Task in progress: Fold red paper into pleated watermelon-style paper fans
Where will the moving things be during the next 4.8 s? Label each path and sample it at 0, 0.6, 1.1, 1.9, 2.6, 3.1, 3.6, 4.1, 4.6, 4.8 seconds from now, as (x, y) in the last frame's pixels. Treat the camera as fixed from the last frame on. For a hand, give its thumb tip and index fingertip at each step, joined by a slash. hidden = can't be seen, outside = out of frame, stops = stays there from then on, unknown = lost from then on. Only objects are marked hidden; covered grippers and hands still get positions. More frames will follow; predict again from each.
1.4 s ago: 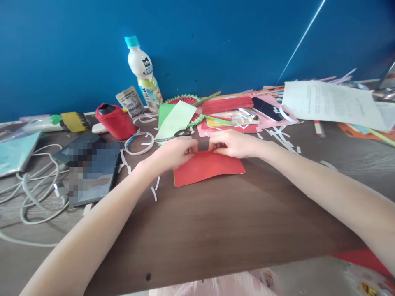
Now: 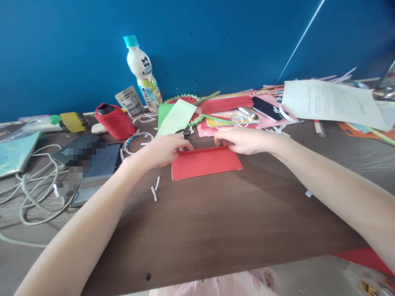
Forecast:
red paper sheet with green backing: (206, 163) (206, 163) (207, 164) (207, 164) (207, 165) (203, 138) (203, 151) stops
left hand: (173, 150)/(191, 151) (173, 152)/(192, 153) (178, 154)/(190, 158) (180, 155)/(186, 157) (193, 157)/(195, 155) (188, 141)/(191, 142) (195, 156)/(193, 159) (193, 158)/(192, 158) stops
right hand: (235, 147)/(218, 149) (236, 145)/(210, 150) (235, 144)/(210, 153) (233, 149)/(224, 156) (216, 148)/(217, 149) (213, 134)/(213, 138) (213, 152)/(215, 155) (211, 157)/(218, 156) stops

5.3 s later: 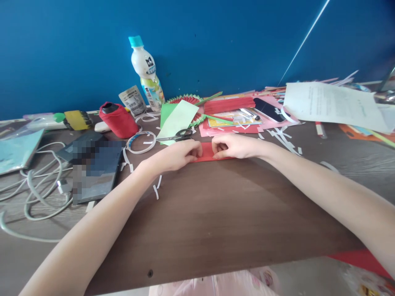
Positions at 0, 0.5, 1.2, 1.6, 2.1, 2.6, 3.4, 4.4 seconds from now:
red paper sheet with green backing: (207, 152) (205, 152) (200, 152) (200, 152) (202, 152) (203, 152) (203, 147) (204, 162)
left hand: (194, 158)/(198, 159) (196, 158)/(206, 160) (186, 159)/(187, 158) (180, 160)/(179, 160) (174, 161)/(175, 163) (174, 161)/(176, 163) (192, 146)/(191, 150) (182, 155)/(185, 155)
right hand: (213, 159)/(218, 156) (210, 158)/(216, 156) (210, 159)/(216, 155) (216, 158)/(220, 154) (225, 157)/(230, 152) (235, 156)/(237, 152) (223, 146)/(221, 143) (230, 151)/(221, 152)

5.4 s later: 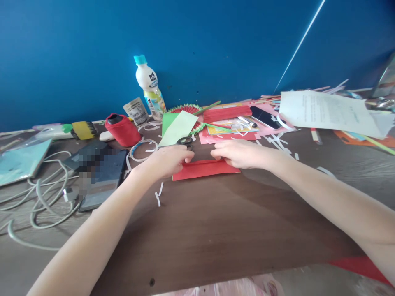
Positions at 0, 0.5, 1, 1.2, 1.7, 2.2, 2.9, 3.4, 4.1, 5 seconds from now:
red paper sheet with green backing: (205, 169) (206, 170) (205, 171) (205, 171) (206, 171) (206, 170) (205, 165) (205, 162) (203, 155) (203, 154)
left hand: (176, 162)/(184, 165) (181, 161)/(192, 164) (181, 162)/(193, 165) (180, 163)/(192, 166) (175, 164)/(192, 167) (189, 164)/(189, 167) (198, 165)/(197, 164) (200, 160)/(200, 163) (196, 154)/(193, 155) (188, 151)/(191, 153)
right hand: (232, 155)/(224, 162) (232, 159)/(214, 163) (232, 157)/(203, 164) (232, 156)/(203, 165) (235, 158)/(203, 164) (226, 158)/(217, 161) (219, 156)/(216, 156) (215, 154)/(212, 157) (215, 152)/(209, 150) (213, 148)/(219, 153)

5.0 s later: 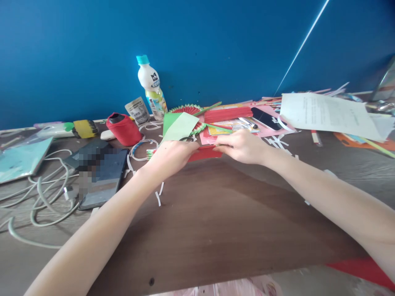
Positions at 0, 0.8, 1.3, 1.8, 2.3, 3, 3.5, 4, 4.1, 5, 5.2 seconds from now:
red paper sheet with green backing: (204, 154) (202, 145) (207, 164) (203, 160) (202, 160) (202, 160) (203, 161) (202, 161) (202, 161) (198, 162) (198, 162)
left hand: (189, 151)/(192, 153) (182, 145)/(183, 150) (190, 172)/(196, 168) (192, 162)/(192, 163) (190, 166)/(189, 166) (188, 167)/(188, 166) (188, 168)/(189, 165) (188, 168)/(196, 166) (188, 168)/(197, 166) (177, 169)/(179, 170) (173, 170)/(179, 171)
right hand: (214, 149)/(220, 154) (222, 142)/(217, 141) (228, 166)/(214, 162) (217, 161)/(215, 161) (217, 158)/(217, 160) (217, 160)/(219, 159) (217, 161)/(219, 159) (218, 158)/(205, 162) (219, 158)/(206, 164) stops

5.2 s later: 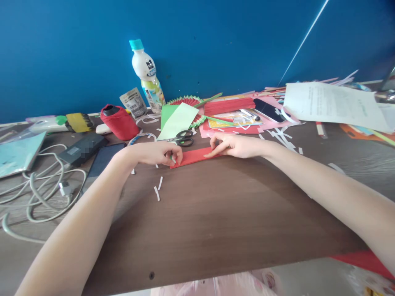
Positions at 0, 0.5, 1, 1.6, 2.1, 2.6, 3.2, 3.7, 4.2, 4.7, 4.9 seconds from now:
red paper sheet with green backing: (197, 155) (203, 154) (207, 152) (207, 153) (207, 151) (204, 160) (204, 155) stops
left hand: (171, 165)/(177, 165) (183, 168)/(195, 168) (188, 169)/(195, 168) (195, 164)/(192, 161) (195, 151)/(192, 154) (182, 159)/(186, 158) (175, 156)/(185, 154) (175, 156)/(188, 155) (177, 157)/(190, 158) (174, 160)/(190, 159) (175, 162)/(188, 160)
right hand: (218, 152)/(207, 159) (218, 153)/(208, 156) (225, 151)/(229, 150) (227, 152)/(232, 150) (222, 149)/(220, 147) (227, 148)/(221, 151) (232, 145)/(222, 149) (232, 146)/(223, 151) stops

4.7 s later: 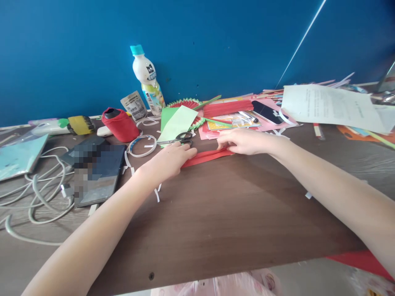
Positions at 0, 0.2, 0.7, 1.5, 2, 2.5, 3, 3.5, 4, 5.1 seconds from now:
left hand: (173, 162)/(189, 161) (175, 164)/(188, 162) (183, 157)/(187, 160) (185, 154)/(187, 153) (185, 161)/(191, 157) (190, 162)/(196, 158) (193, 156)/(194, 158) (189, 157)/(191, 158) stops
right hand: (232, 148)/(223, 153) (233, 149)/(223, 153) (214, 154)/(221, 152) (217, 148)/(216, 148) (221, 153)/(216, 153) (218, 157)/(204, 155) (214, 155)/(208, 157) (214, 151)/(214, 153) (214, 151)/(214, 153) (219, 149)/(225, 147)

